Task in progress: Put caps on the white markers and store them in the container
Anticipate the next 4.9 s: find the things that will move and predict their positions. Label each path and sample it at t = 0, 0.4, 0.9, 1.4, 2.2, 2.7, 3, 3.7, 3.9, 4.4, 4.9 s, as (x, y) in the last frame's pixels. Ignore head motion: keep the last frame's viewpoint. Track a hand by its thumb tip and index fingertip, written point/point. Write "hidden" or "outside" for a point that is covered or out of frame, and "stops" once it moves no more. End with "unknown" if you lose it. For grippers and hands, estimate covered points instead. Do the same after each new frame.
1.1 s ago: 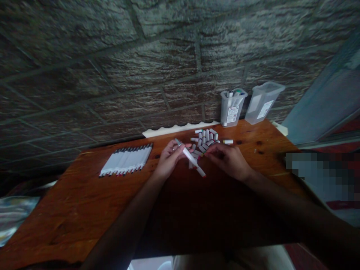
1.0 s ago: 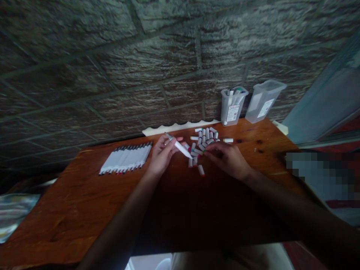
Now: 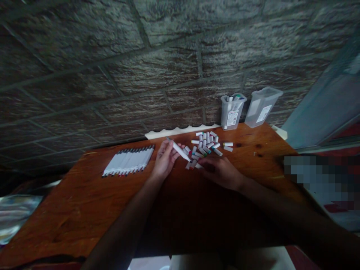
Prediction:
white marker: (180, 151) (185, 152) (189, 152) (192, 155) (234, 123) (226, 126) (220, 138) (216, 146) (211, 152) (206, 157) (207, 156)
white marker cap with orange end: hidden hidden hidden hidden hidden hidden hidden (187, 162) (182, 147) (181, 144) (183, 147)
left hand: (174, 140)/(172, 142) (178, 143)/(177, 140) (181, 146)/(181, 143) (185, 151)/(187, 147) (203, 159)/(206, 152) (195, 153)/(197, 150) (192, 152)/(193, 148) (198, 159)/(196, 163) (182, 144)/(182, 141) (182, 145)/(182, 142) (184, 146)/(183, 144)
right hand: (201, 170)/(198, 166) (201, 168)/(198, 165) (201, 166)/(197, 164) (200, 166)/(197, 161) (226, 132)/(225, 136) (229, 128)/(226, 136) (220, 137)/(216, 145) (212, 148)/(212, 154) (207, 154)/(207, 158) (204, 159)/(204, 162) (204, 158)/(205, 161)

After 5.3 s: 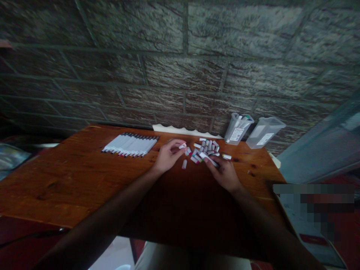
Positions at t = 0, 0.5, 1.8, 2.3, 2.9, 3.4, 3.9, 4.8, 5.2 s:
white marker: (208, 159) (205, 159) (203, 164) (207, 172) (204, 166) (202, 171) (200, 173) (207, 164) (203, 165)
white marker cap with orange end: hidden hidden hidden (222, 178) (219, 168) (219, 172) (215, 175) (219, 168) (218, 168)
white marker cap with orange end: (183, 146) (189, 152) (191, 161) (193, 168) (190, 163) (184, 170) (184, 172) (194, 160) (187, 163)
left hand: (188, 148)/(185, 144) (191, 155)/(194, 153) (194, 163)/(199, 160) (201, 162)/(204, 164) (197, 151)/(195, 152) (195, 149)/(204, 160) (193, 147)/(200, 161) (197, 155)/(192, 165) (201, 168)/(198, 166)
right hand: (206, 159)/(204, 163) (203, 162)/(202, 164) (202, 166)/(202, 166) (212, 152)/(203, 160) (227, 141)/(208, 156) (219, 148)/(205, 163) (212, 154)/(198, 172) (224, 146)/(205, 161) (221, 146)/(205, 164)

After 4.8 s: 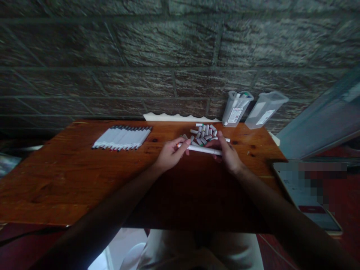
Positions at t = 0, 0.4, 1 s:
white marker cap with orange end: (190, 148) (183, 151) (181, 147)
left hand: (193, 142)/(189, 153) (199, 155)/(196, 153) (195, 146)/(190, 154)
right hand: (222, 130)/(203, 148) (218, 130)/(203, 150) (201, 147)/(203, 154)

